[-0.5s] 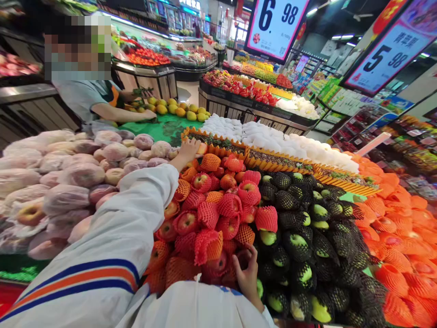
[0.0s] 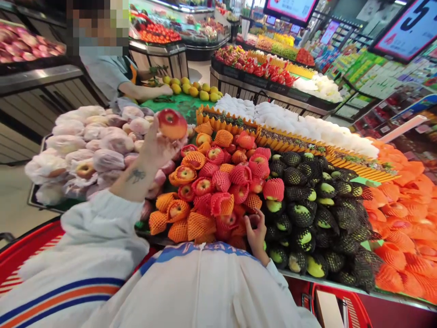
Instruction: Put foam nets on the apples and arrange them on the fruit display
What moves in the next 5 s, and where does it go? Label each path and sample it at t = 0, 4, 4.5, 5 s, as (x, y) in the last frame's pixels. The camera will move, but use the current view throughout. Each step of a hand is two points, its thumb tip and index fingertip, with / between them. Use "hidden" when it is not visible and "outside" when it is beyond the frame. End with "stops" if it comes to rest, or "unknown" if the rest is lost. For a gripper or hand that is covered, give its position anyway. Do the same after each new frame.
red apple with yellow patch: (172, 125) (230, 238) (229, 237) (228, 226)
red foam net: hidden (232, 238) (231, 237) (229, 226)
left hand: (155, 116)/(177, 124) (221, 238)/(236, 230) unknown
right hand: (247, 216)/(253, 210) (238, 225)/(240, 225) (232, 216)/(231, 221) (233, 233)/(226, 222)

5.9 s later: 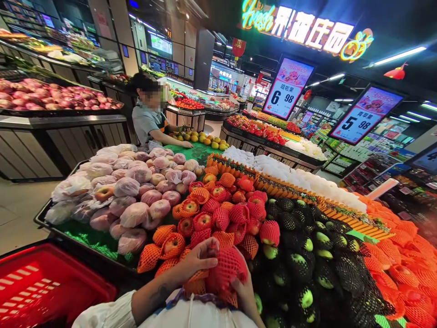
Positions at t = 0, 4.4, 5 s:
red apple with yellow patch: (226, 271) hidden (221, 176)
red foam net: (227, 271) hidden (221, 176)
left hand: (218, 262)/(213, 254) (212, 179)/(205, 171) (226, 187)/(222, 181)
right hand: (230, 278)/(231, 255) (246, 262)/(254, 251) unknown

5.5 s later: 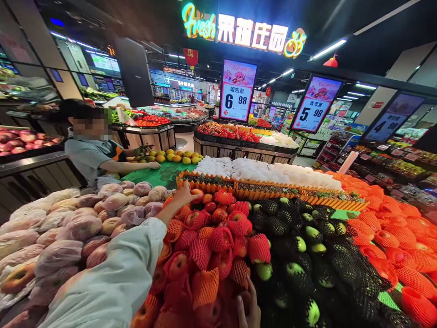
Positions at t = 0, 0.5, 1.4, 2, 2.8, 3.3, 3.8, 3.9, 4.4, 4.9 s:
dark red apple: (196, 195) (142, 249) outside (189, 313) (187, 316) outside (196, 326) (197, 325) (201, 327) (201, 322)
orange foam net: (205, 287) (205, 287) (204, 310) outside outside outside outside outside outside (201, 326)
left hand: (200, 196)/(191, 188) (137, 242)/(143, 242) (145, 325)/(173, 315) (184, 320)/(195, 287) outside/(198, 297) (193, 303)/(198, 304) (192, 303)/(195, 303) (193, 305)/(198, 299) (197, 298)/(204, 289) (200, 302)/(203, 303)
right hand: (241, 295)/(246, 275) (240, 301)/(244, 280) (203, 321)/(207, 319) outside outside outside/(197, 301) outside/(199, 297) outside/(201, 294) outside/(202, 298) (205, 324)/(206, 291)

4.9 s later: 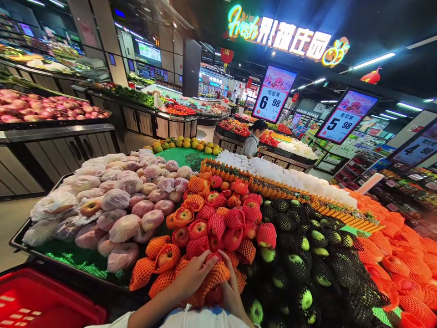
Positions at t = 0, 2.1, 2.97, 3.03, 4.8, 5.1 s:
orange foam net: (214, 274) (222, 266) (216, 275) (214, 274) (222, 265) (219, 267)
left hand: (216, 257)/(216, 261) (211, 257)/(206, 253) (215, 269)/(207, 267) (215, 264)/(206, 264) (207, 274)/(208, 270) (209, 265)/(204, 265)
right hand: (217, 274)/(219, 254) (228, 273)/(221, 259) (210, 281)/(213, 267) (210, 282)/(214, 267) (227, 270)/(224, 254) (226, 272)/(224, 255)

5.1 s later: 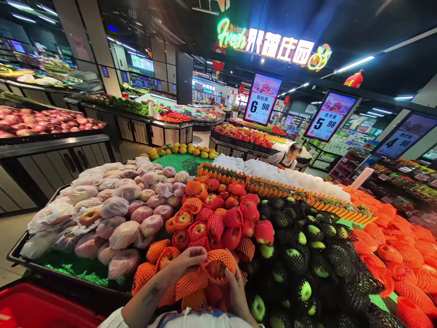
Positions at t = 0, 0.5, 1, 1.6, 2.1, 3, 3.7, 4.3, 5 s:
dark red apple: (218, 267) (215, 268) (211, 272) (206, 269) (211, 266) (203, 239) (214, 183) (217, 181) (203, 180)
orange foam net: (219, 264) (215, 268) (211, 272) (206, 269) (211, 266) (203, 241) (214, 183) (216, 181) (203, 180)
left hand: (210, 261)/(205, 264) (216, 273)/(217, 258) (208, 281)/(211, 256) (201, 279)/(205, 252) (213, 258)/(219, 242) (207, 254)/(206, 231) (215, 192)/(209, 181) (222, 195)/(213, 189) (226, 198)/(224, 193)
right hand: (226, 268)/(224, 253) (223, 278)/(223, 260) (227, 267)/(227, 269) (223, 269)/(221, 273) (225, 268)/(216, 260) (242, 262)/(237, 270) (234, 272)/(230, 282) (231, 276)/(228, 282) (234, 268)/(229, 277)

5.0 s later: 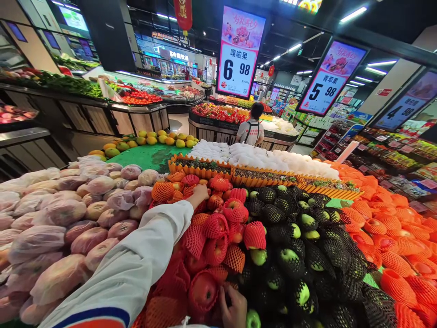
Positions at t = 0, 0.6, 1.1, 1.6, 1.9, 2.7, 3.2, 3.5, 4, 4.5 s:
yellow-red apple: (203, 185) (205, 187) (171, 197) (156, 284) (161, 271) (190, 313) (184, 295) (186, 280) (198, 290) (204, 322)
red foam net: hidden hidden hidden hidden hidden (212, 313) (210, 314) outside outside (211, 327)
left hand: (208, 195)/(205, 189) (209, 194)/(204, 184) (164, 193)/(175, 197) (165, 290)/(163, 280) (170, 284)/(170, 265) outside/(201, 290) (192, 319)/(193, 281) (198, 304)/(191, 261) (186, 299)/(204, 266) outside/(217, 291)
right hand: (221, 288)/(216, 296) (220, 288)/(217, 298) (220, 289)/(218, 298) (219, 291)/(219, 302) (231, 282)/(228, 293) (227, 299)/(223, 297) (214, 312)/(210, 298) outside/(208, 316) outside (209, 296)/(214, 294)

